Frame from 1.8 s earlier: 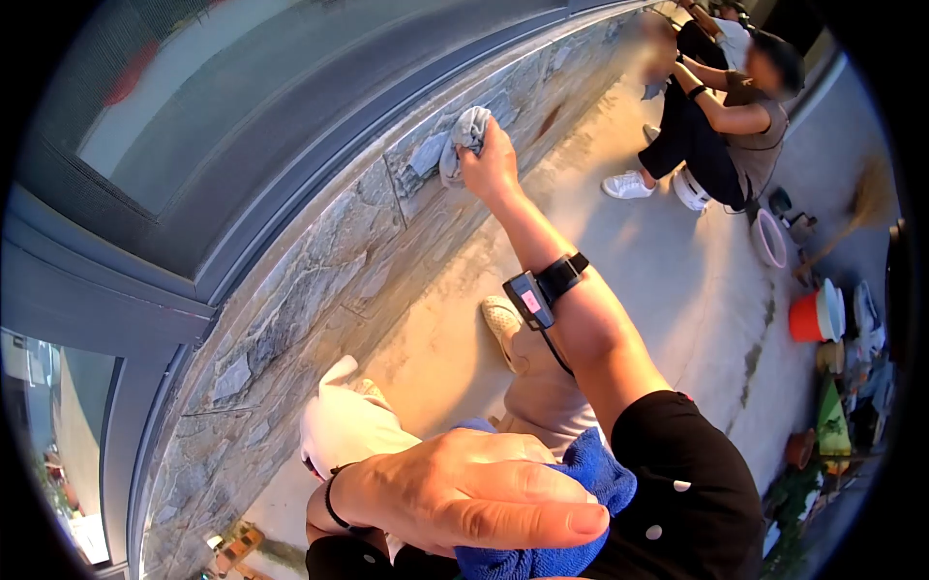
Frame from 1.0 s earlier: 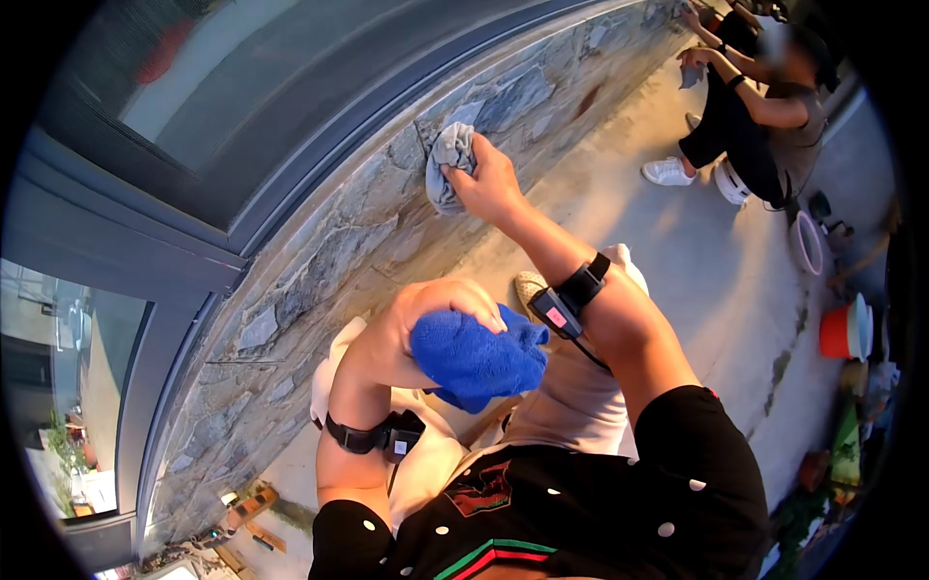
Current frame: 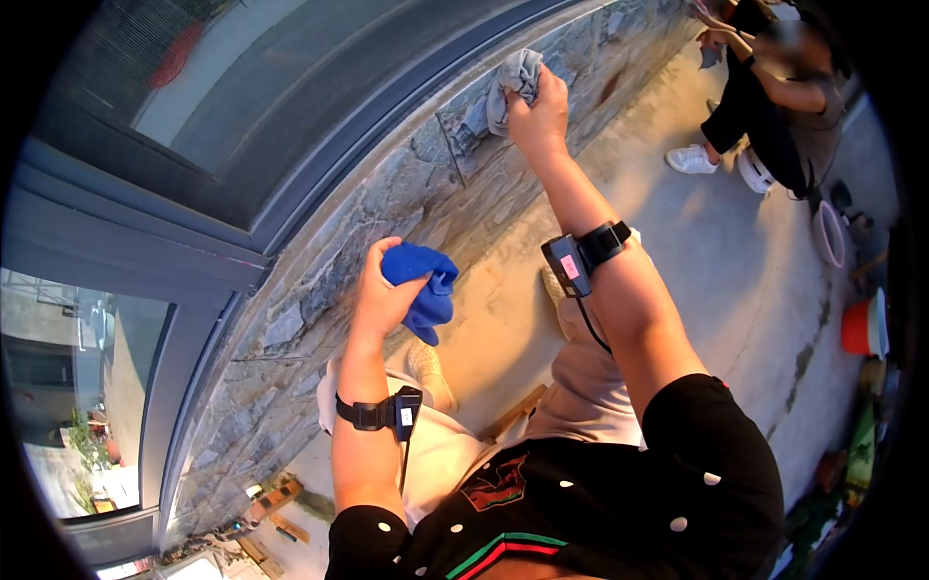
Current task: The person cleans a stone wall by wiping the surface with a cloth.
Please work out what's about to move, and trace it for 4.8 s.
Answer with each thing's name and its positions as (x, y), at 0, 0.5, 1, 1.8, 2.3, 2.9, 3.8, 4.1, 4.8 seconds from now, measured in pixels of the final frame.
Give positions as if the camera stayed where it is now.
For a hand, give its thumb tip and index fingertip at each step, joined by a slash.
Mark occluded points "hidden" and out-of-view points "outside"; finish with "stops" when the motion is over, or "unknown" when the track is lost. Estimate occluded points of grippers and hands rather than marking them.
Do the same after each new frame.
gray cloth: (512, 84) (377, 226) (519, 93) (498, 99) (523, 124) (519, 100) (486, 139) (541, 81) (528, 101)
blue cloth: (422, 286) (453, 325) (443, 359) (457, 339) (446, 340) (457, 335) (470, 330) (466, 325) (461, 327)
left hand: (424, 273)/(402, 243) (461, 326)/(447, 314) (458, 357)/(456, 353) (465, 339)/(463, 327) (456, 339)/(451, 325) (467, 337)/(462, 323) (479, 330)/(474, 315) (475, 328)/(471, 314) (470, 327)/(463, 312)
right hand: (503, 96)/(525, 60) (393, 245)/(368, 228) (511, 99)/(532, 73) (494, 110)/(517, 74) (519, 128)/(535, 118) (515, 97)/(526, 87) (483, 141)/(496, 129) (540, 86)/(548, 70) (521, 106)/(541, 87)

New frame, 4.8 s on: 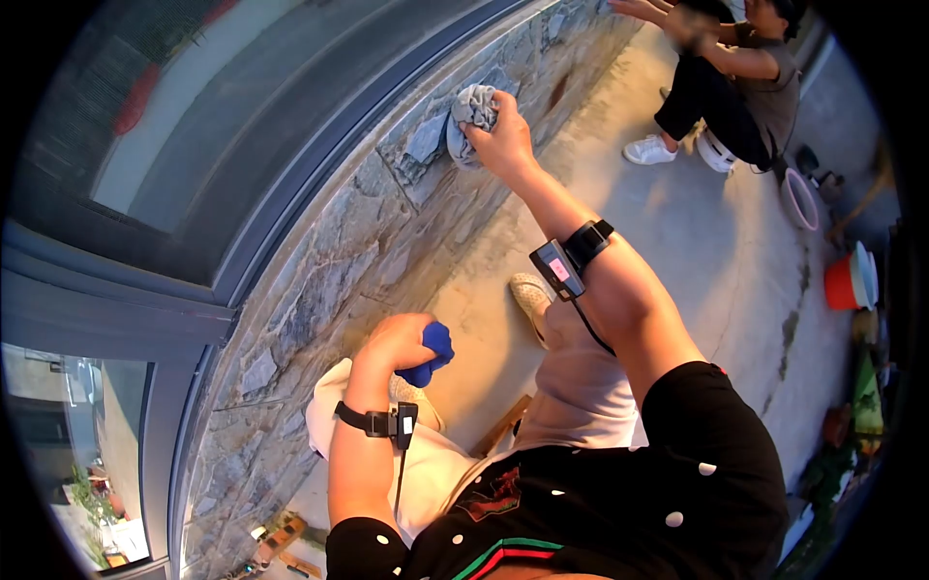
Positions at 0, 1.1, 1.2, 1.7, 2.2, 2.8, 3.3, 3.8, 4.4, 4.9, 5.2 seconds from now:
gray cloth: (470, 119) (494, 70) (505, 57) (519, 101) (493, 98) (520, 43) (537, 81) (504, 103) (527, 72) (514, 111) (484, 127)
blue cloth: (431, 352) (437, 351) (435, 349) (428, 349) (442, 347) (437, 323) (436, 323) (470, 329) (462, 322) (456, 324) (459, 331)
left hand: (439, 351)/(432, 337) (447, 350)/(439, 335) (445, 349)/(437, 334) (431, 347)/(430, 330) (448, 345)/(441, 332) (444, 323)/(441, 313) (442, 322)/(440, 308) (475, 329)/(473, 317) (465, 323)/(466, 310) (459, 324)/(460, 312) (463, 332)/(460, 322)
right hand: (464, 126)/(483, 103) (493, 88)/(516, 58) (500, 72)/(513, 47) (520, 109)/(530, 96) (494, 112)/(515, 83) (517, 59)/(529, 28) (535, 90)/(548, 70) (508, 113)/(519, 92) (527, 81)/(537, 56) (512, 116)/(521, 104) (486, 134)/(496, 115)

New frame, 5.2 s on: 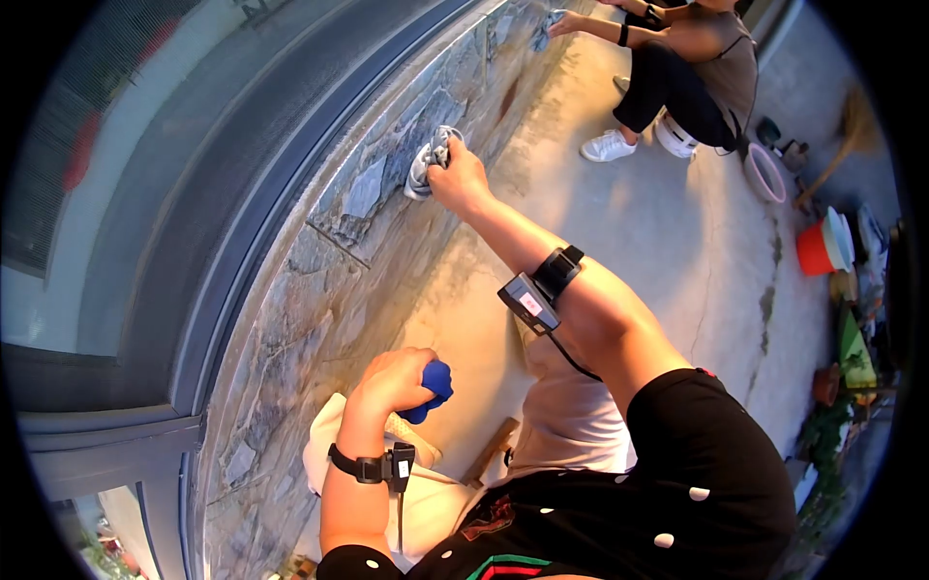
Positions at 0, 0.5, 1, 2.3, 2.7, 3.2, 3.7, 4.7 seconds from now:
gray cloth: (431, 158) (459, 114) (439, 138) (403, 141) (365, 198) (443, 105) (414, 131) (423, 118)
blue cloth: (431, 389) (425, 386) (424, 389) (411, 401) (416, 405) (406, 401) (408, 400) (390, 416)
left hand: (436, 390)/(430, 378) (426, 388)/(425, 370) (427, 390)/(419, 376) (416, 401)/(403, 388) (424, 406)/(413, 393) (406, 403)/(403, 388) (410, 401)/(404, 387) (393, 417)/(383, 398)
right hand: (433, 167)/(443, 142) (460, 126)/(469, 95) (439, 152)/(457, 116) (401, 174)/(405, 118) (380, 233)/(360, 180) (442, 114)/(455, 74) (419, 149)/(428, 102) (421, 130)/(434, 86)

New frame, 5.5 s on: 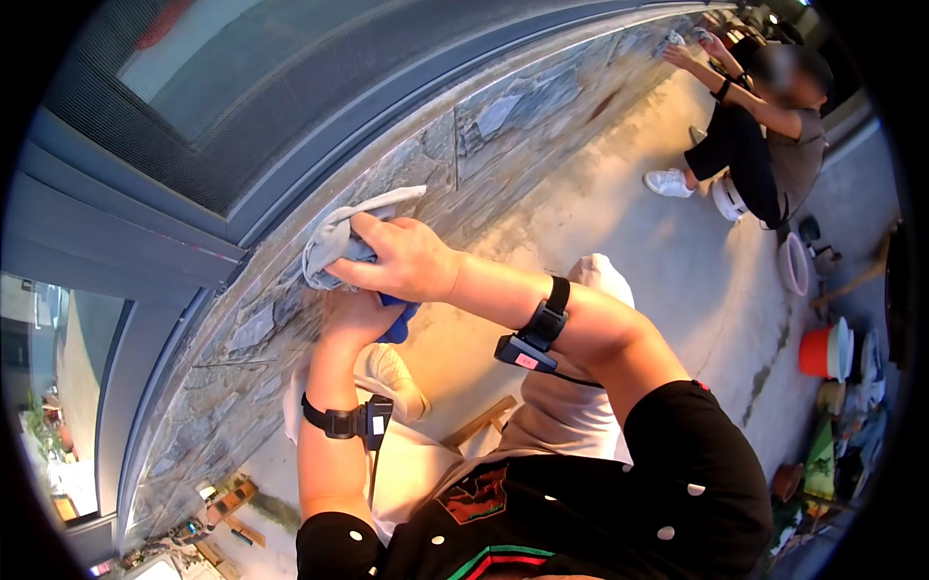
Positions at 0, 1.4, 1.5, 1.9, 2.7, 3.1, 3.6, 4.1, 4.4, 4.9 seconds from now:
gray cloth: (343, 241) (295, 300) (317, 287) (436, 192) (351, 246) (505, 121) (434, 208) (523, 131) (468, 186) (439, 237)
blue cloth: (396, 318) (401, 356) (408, 350) (420, 338) (424, 328) (426, 335) (430, 327) (438, 328) stops
left hand: (408, 296)/(385, 261) (411, 333)/(400, 304) (419, 335)/(407, 306) (426, 339)/(417, 320) (433, 330)/(424, 313) (433, 339)/(424, 316) (438, 328)/(428, 307) (441, 333)/(435, 311) (443, 329)/(436, 304) (449, 329)/(440, 307)
right hand: (362, 274)/(333, 266) (323, 326)/(302, 324) (342, 314)/(325, 314) (451, 220)/(435, 195) (375, 260)/(357, 256) (499, 145)/(518, 105) (428, 211)/(457, 187) (521, 128)/(546, 112) (471, 179)/(491, 171) (436, 231)/(433, 230)

